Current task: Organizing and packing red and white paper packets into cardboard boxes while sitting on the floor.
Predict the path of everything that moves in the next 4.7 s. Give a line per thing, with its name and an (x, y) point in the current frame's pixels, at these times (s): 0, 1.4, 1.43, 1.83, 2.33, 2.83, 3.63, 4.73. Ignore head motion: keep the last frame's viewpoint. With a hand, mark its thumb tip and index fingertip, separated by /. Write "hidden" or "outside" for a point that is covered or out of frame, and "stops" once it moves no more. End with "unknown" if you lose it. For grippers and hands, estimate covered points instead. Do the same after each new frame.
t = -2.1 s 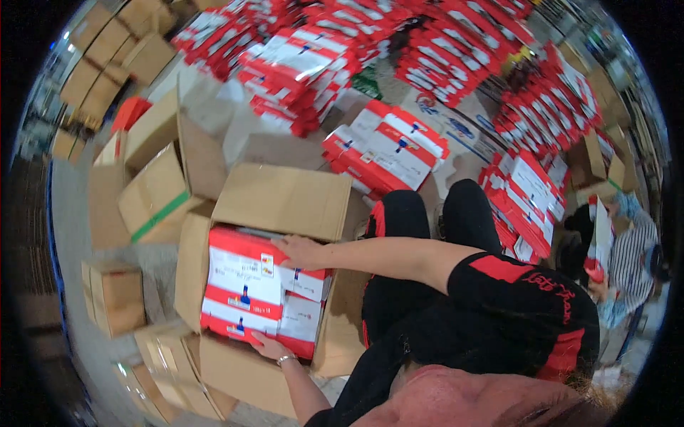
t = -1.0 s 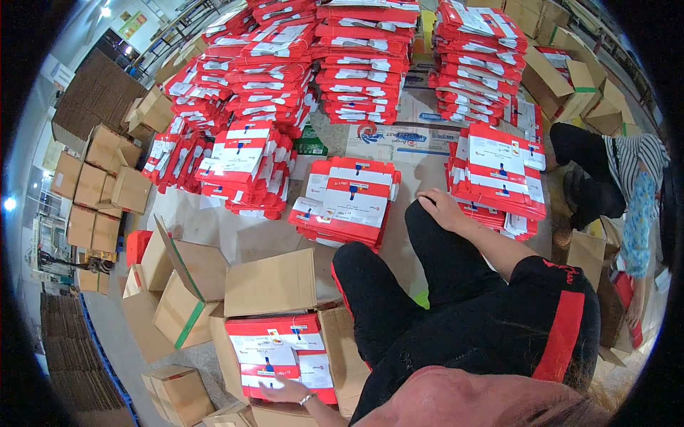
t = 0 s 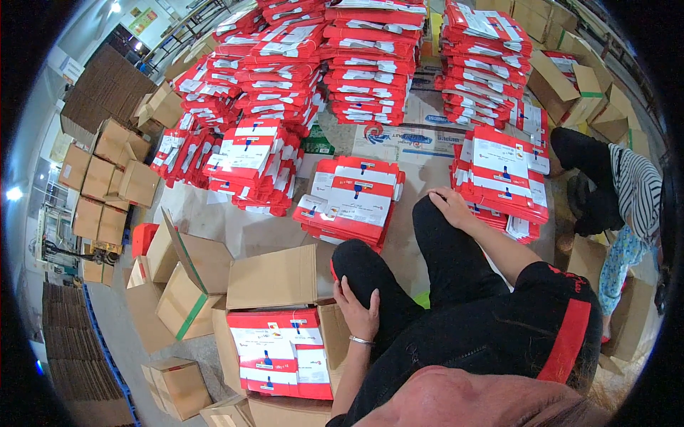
stack of banded red and white flat packets: hidden (285, 54) (285, 54) (289, 46) (291, 55) (284, 53) (248, 101) (406, 223)
left hand: (376, 292)/(344, 278) (286, 101)/(286, 103) (286, 97)/(286, 100) (261, 62)/(259, 70) (260, 56)/(247, 67) (258, 47)/(248, 63) (202, 137)/(209, 143) (347, 295)/(346, 296)
right hand: (431, 196)/(430, 193) (307, 52)/(314, 44) (305, 50)/(312, 41) (306, 47)/(326, 39) (304, 56)/(329, 49) (299, 57)/(324, 52) (286, 74)/(295, 72) (391, 201)/(381, 203)

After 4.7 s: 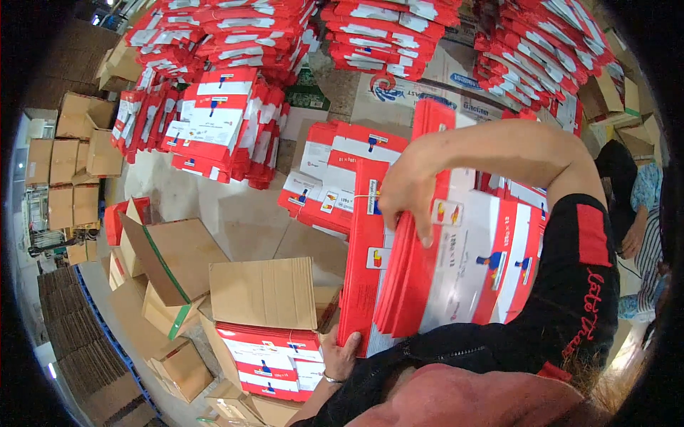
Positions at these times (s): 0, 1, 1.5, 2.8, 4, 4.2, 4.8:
stack of banded red and white flat packets: (433, 251) (441, 308) (369, 391) (376, 350) (367, 343) (389, 321) (428, 294)
left hand: (353, 331)/(351, 325) (393, 318)/(354, 271) (353, 405)/(317, 383) (344, 373)/(334, 353) (389, 387)/(363, 357) (402, 368)/(396, 340) (416, 323)/(407, 292)
right hand: (428, 248)/(407, 231) (502, 275)/(519, 243) (540, 362)/(561, 317) (552, 343)/(523, 315) (369, 313)/(365, 284) (390, 280)/(397, 248) (452, 251)/(427, 238)

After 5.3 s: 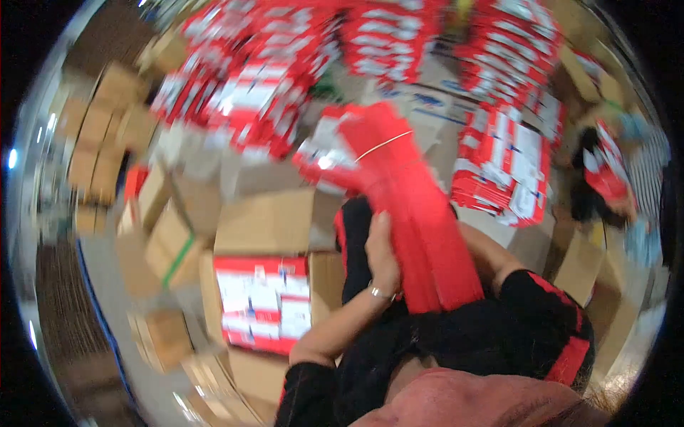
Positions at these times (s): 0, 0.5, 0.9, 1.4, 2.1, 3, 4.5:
stack of banded red and white flat packets: (411, 213) (441, 206) (453, 212) (446, 209) (441, 209) (427, 216) (422, 217)
left hand: (380, 217)/(393, 204) (416, 203)/(404, 191) (435, 202)/(417, 184) (418, 215)/(405, 205) (425, 224)/(401, 216) (414, 227)/(390, 217) (391, 227)/(383, 210)
right hand: (419, 171)/(395, 162) (476, 140)/(459, 134) (442, 209)/(456, 149) (432, 204)/(445, 149) (424, 207)/(437, 152) (413, 202)/(423, 151) (413, 194)/(413, 154)

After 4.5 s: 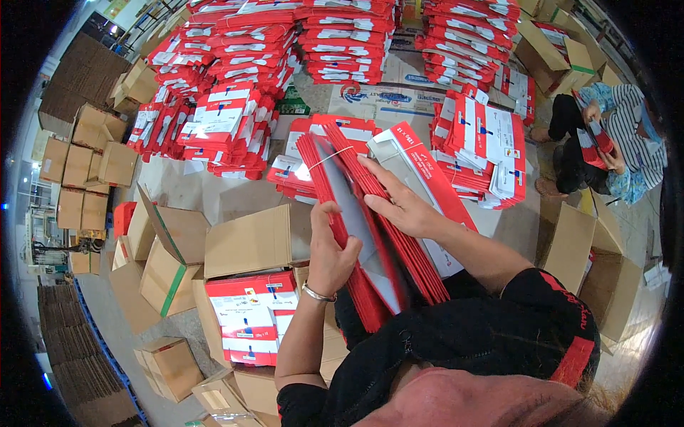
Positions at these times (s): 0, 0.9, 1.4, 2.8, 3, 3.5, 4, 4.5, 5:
stack of banded red and white flat packets: (383, 219) (383, 222) (384, 222) (379, 225) (379, 228) (393, 219) (384, 218) (378, 225) (369, 233)
left hand: (353, 234)/(343, 219) (372, 231)/(354, 219) (371, 233)/(352, 216) (361, 239)/(347, 209) (332, 245)/(322, 217) (380, 231)/(375, 200) (377, 205)/(347, 171) (371, 228)/(349, 178) (373, 222)/(350, 217)
right hand: (369, 198)/(363, 159) (366, 194)/(358, 161) (366, 196)/(358, 163) (375, 198)/(372, 165) (423, 167)/(434, 142) (404, 189)/(402, 156) (373, 201)/(371, 164) (384, 203)/(383, 163) (375, 207)/(377, 161)

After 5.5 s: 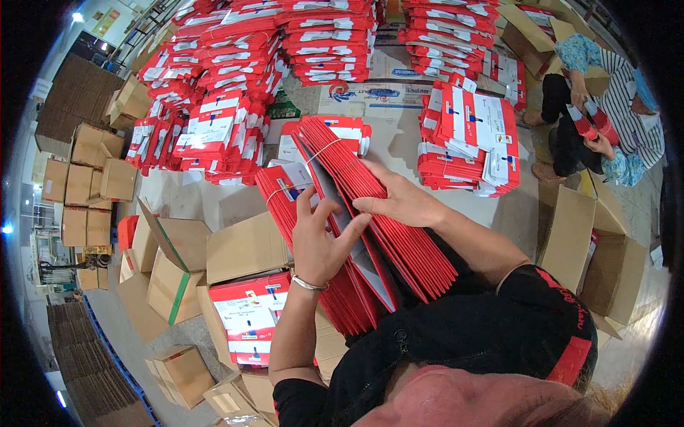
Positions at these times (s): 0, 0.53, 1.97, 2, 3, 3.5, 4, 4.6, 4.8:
stack of banded red and white flat packets: (355, 230) (356, 228) (357, 232) (356, 233) (355, 233) (353, 233) (340, 237) stops
left hand: (358, 222)/(334, 211) (353, 223)/(337, 216) (373, 228)/(344, 221) (373, 229)/(344, 222) (354, 235)/(343, 219) (351, 238)/(336, 224) (367, 236)/(337, 227) (372, 240)/(346, 225) (370, 241)/(342, 225)
right hand: (358, 204)/(358, 159) (360, 199)/(363, 158) (358, 201)/(357, 162) (358, 201)/(357, 162) (361, 199)/(356, 167) (357, 200)/(352, 170) (350, 206)/(342, 174) (350, 211)/(344, 177) (357, 202)/(349, 170)

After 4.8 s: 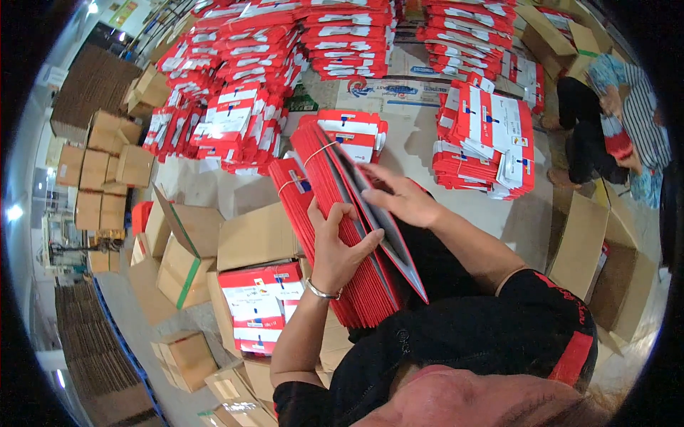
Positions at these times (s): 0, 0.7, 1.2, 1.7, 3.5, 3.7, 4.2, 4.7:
stack of banded red and white flat packets: (344, 230) (343, 238) (320, 216) (334, 217) (270, 307) (265, 313) (271, 312) (275, 313)
left hand: (376, 235)/(349, 217) (322, 226)/(284, 212) (288, 251)/(286, 236) (280, 253)/(281, 237) (245, 321)/(240, 313) (235, 327)/(227, 318) (250, 318)/(232, 321) (251, 315)/(230, 318)
right hand: (366, 196)/(361, 164) (368, 210)/(348, 207) (364, 156)/(362, 107) (383, 169)/(386, 174) (308, 308)/(299, 309) (298, 328)/(288, 330) (304, 294)/(268, 285) (313, 280)/(282, 281)

